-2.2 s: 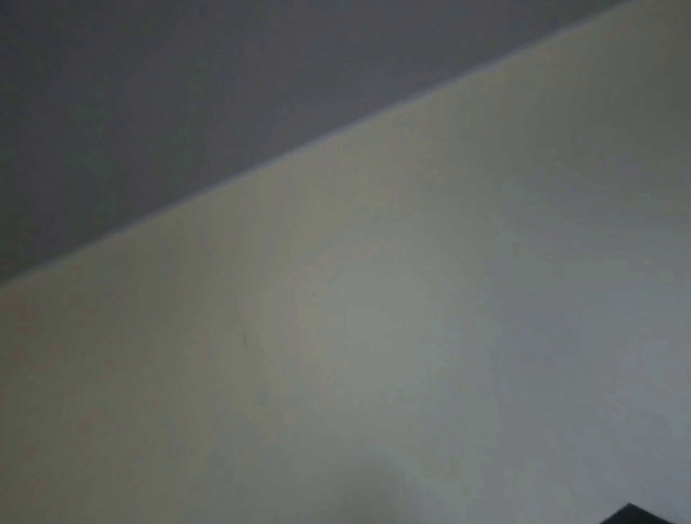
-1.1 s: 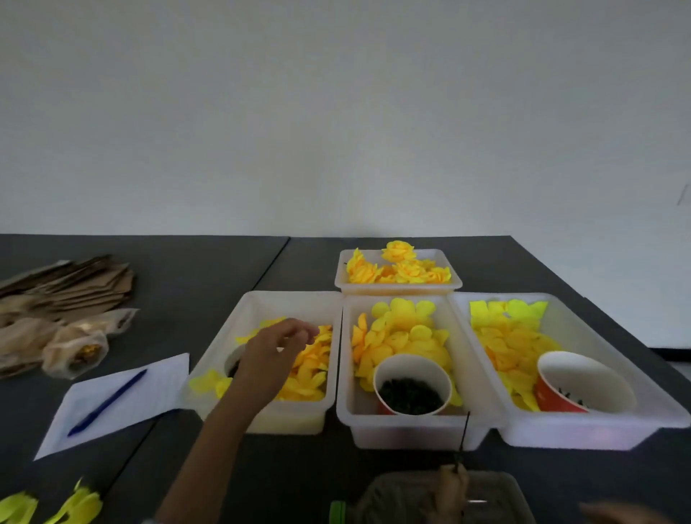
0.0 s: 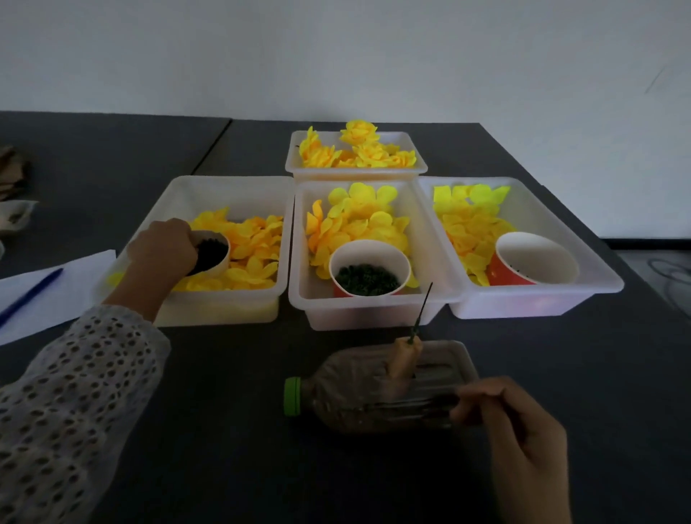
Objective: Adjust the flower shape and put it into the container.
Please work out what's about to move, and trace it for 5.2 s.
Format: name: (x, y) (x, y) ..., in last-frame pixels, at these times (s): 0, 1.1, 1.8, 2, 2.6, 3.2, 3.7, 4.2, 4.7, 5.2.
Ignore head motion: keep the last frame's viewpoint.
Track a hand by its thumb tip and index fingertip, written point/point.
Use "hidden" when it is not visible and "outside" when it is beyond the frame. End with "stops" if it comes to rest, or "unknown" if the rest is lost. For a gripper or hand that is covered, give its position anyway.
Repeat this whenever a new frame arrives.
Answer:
small yellow four-petal piece: hidden hidden hidden (256, 228) (428, 241) (431, 274) (440, 284) (444, 289) (446, 296) (425, 290)
left hand: (189, 244)/(179, 245) (271, 252)/(268, 252) (267, 251)/(254, 258) (273, 216)/(268, 229) (395, 215)/(415, 220) (427, 275)/(417, 237) (434, 287)/(440, 235) (433, 273)/(449, 258) (413, 238)/(437, 243) (415, 253)/(445, 248)
right hand: (484, 396)/(458, 400) (485, 324)/(462, 326) (511, 368)/(484, 368) (500, 367)/(475, 364) (442, 212)/(429, 261) (465, 267)/(453, 299) (456, 294)/(447, 300) (459, 276)/(457, 310) (516, 256)/(458, 291) (497, 301)/(433, 302)

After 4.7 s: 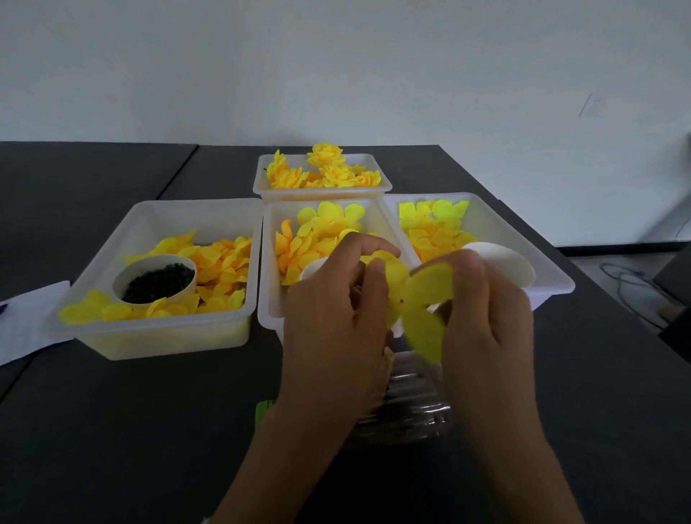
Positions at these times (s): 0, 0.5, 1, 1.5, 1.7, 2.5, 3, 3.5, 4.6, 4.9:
small yellow four-petal piece: (408, 300) (388, 296) (375, 268) (395, 276) (396, 288) (393, 299) (390, 304) (396, 303) (383, 352) (386, 344)
left hand: (374, 247)/(397, 251) (378, 262)/(405, 255) (377, 257)/(392, 267) (365, 249)/(370, 284) (363, 264)/(361, 307) (361, 284)/(349, 316) (347, 287)/(349, 312) (358, 287)/(355, 308) (347, 319)/(344, 350) (410, 315)/(419, 305)
right hand: (467, 257)/(419, 296) (455, 302)/(394, 306) (385, 261)/(391, 266) (416, 254)/(415, 290) (416, 267)/(417, 298) (425, 284)/(421, 314) (426, 281)/(425, 313) (432, 276)/(430, 308) (408, 330)/(410, 364) (447, 278)/(439, 294)

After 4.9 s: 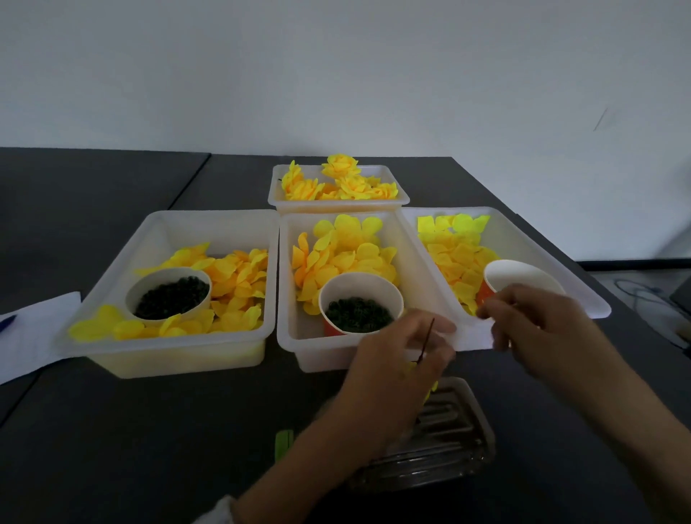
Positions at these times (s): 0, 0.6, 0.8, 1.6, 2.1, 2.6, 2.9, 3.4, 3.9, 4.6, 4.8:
small green plastic spacer: hidden hidden hidden hidden (436, 273) (428, 321) (425, 334) (418, 366) (413, 374) stops
left hand: (446, 344)/(456, 333) (445, 371)/(459, 380) (446, 374)/(459, 384) (443, 367)/(464, 384) (447, 368)/(465, 383) (447, 365)/(462, 382) (445, 362)/(460, 380) (448, 376)/(455, 356) (445, 389)/(457, 373) (452, 390)/(455, 373) (448, 387)/(448, 361)
right hand: (485, 303)/(476, 321) (345, 313)/(336, 305) (346, 306)/(335, 306) (362, 310)/(378, 296) (435, 293)/(435, 278) (425, 343)/(430, 323) (418, 353)/(423, 333) (409, 353)/(421, 361) (406, 372)/(411, 376) (356, 266)/(375, 260) (364, 246)/(371, 241)

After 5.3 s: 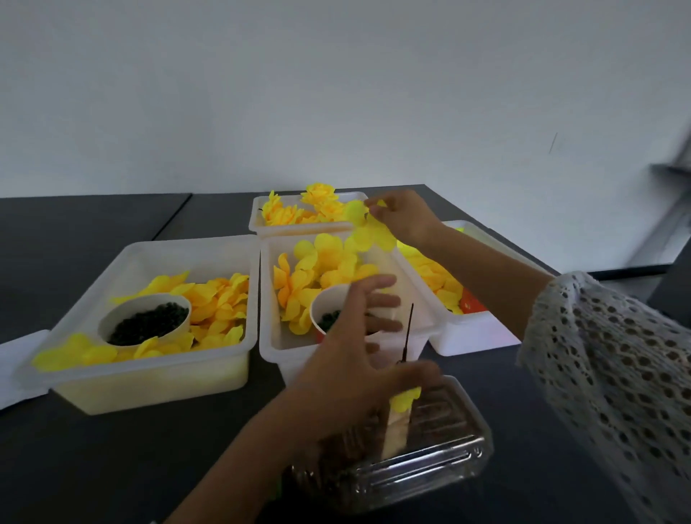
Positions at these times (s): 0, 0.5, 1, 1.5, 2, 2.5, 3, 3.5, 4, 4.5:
yellow rounded petal layer: (369, 226) (375, 250) (421, 289) (412, 330) (406, 382) (416, 396) stops
yellow rounded petal layer: hidden hidden hidden hidden hidden hidden (343, 268) (334, 235) (414, 234) (414, 325)
left hand: (443, 370)/(402, 276) (360, 239)/(345, 239) (365, 276)/(375, 281) (371, 316)/(378, 342) (364, 350)/(366, 387) (318, 291)/(333, 314) (297, 281)/(315, 302) (329, 242)/(337, 263) (394, 235)/(407, 250) (393, 313)/(405, 351)
right hand: (373, 208)/(366, 207) (394, 217)/(365, 223) (438, 257)/(418, 267) (430, 302)/(438, 331) (420, 304)/(438, 339) (344, 284)/(355, 271) (350, 276)/(352, 262) (349, 234)/(351, 234) (445, 236)/(394, 231) (418, 292)/(431, 317)

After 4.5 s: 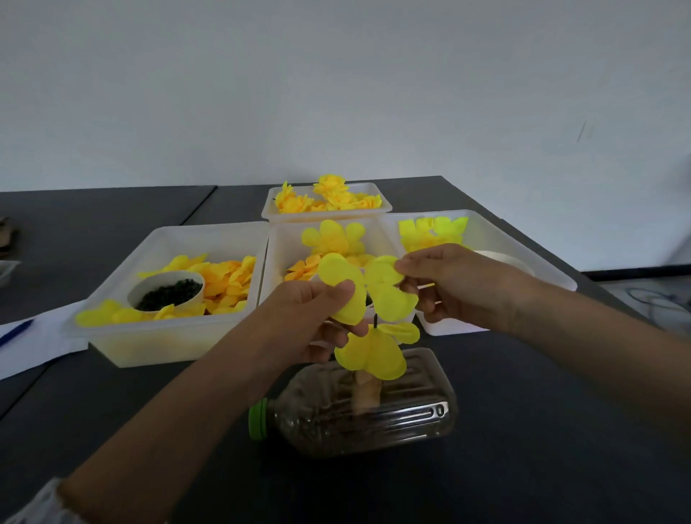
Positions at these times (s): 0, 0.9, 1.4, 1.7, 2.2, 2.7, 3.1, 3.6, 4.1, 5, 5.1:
yellow rounded petal layer: (365, 286) (386, 300) (377, 297) (371, 325) (370, 339) (394, 346) (384, 344) (370, 345) stops
yellow pointed petal layer: hidden hidden hidden hidden hidden hidden hidden (440, 269) (436, 227) (381, 266) (383, 262)
left hand: (354, 279)/(368, 314) (358, 320)/(344, 299) (349, 312)/(365, 317) (344, 343)/(362, 350) (316, 322)/(321, 336) (397, 320)/(405, 322) (394, 327)/(404, 332) (381, 294)/(384, 279) (349, 277)/(366, 273) (355, 251)/(336, 288) (351, 252)/(339, 288)
right hand: (390, 267)/(396, 288) (400, 267)/(407, 282) (395, 270)/(402, 286) (389, 300)/(397, 319) (412, 290)/(409, 314) (456, 230)/(446, 239) (430, 285)/(419, 278) (431, 257)/(427, 262) (450, 219)/(445, 213) (447, 227)/(416, 296) (428, 242)/(419, 308)

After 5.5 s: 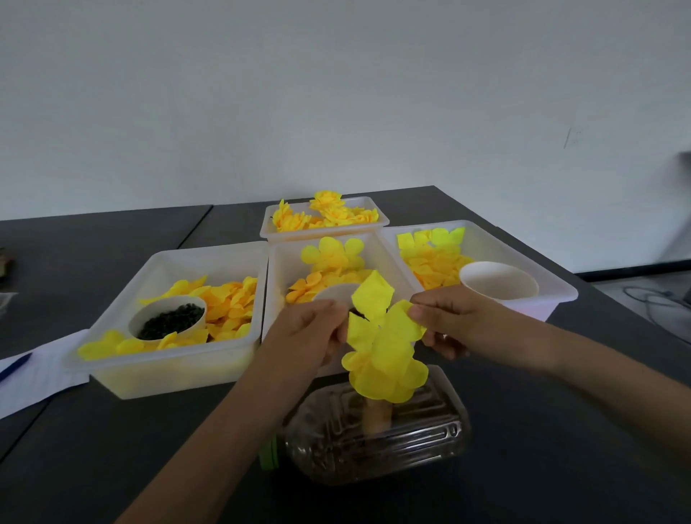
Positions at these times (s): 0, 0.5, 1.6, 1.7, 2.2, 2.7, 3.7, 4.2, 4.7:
yellow pointed petal layer: (383, 322) (388, 306) (391, 316) (391, 316) (387, 346) (390, 361) stops
left hand: (338, 298)/(342, 345) (359, 294)/(357, 346) (351, 302)/(343, 333) (351, 305)/(343, 335) (355, 330)/(338, 357) (365, 353)/(348, 374) (288, 334)/(287, 375) (272, 346)/(276, 381) (273, 327)/(279, 361)
right hand: (403, 310)/(427, 336) (413, 290)/(422, 315) (412, 296)/(429, 326) (410, 293)/(431, 323) (406, 319)/(434, 349) (400, 339)/(429, 364) (443, 244)/(442, 251) (430, 295)/(430, 297) (443, 244)/(449, 237)

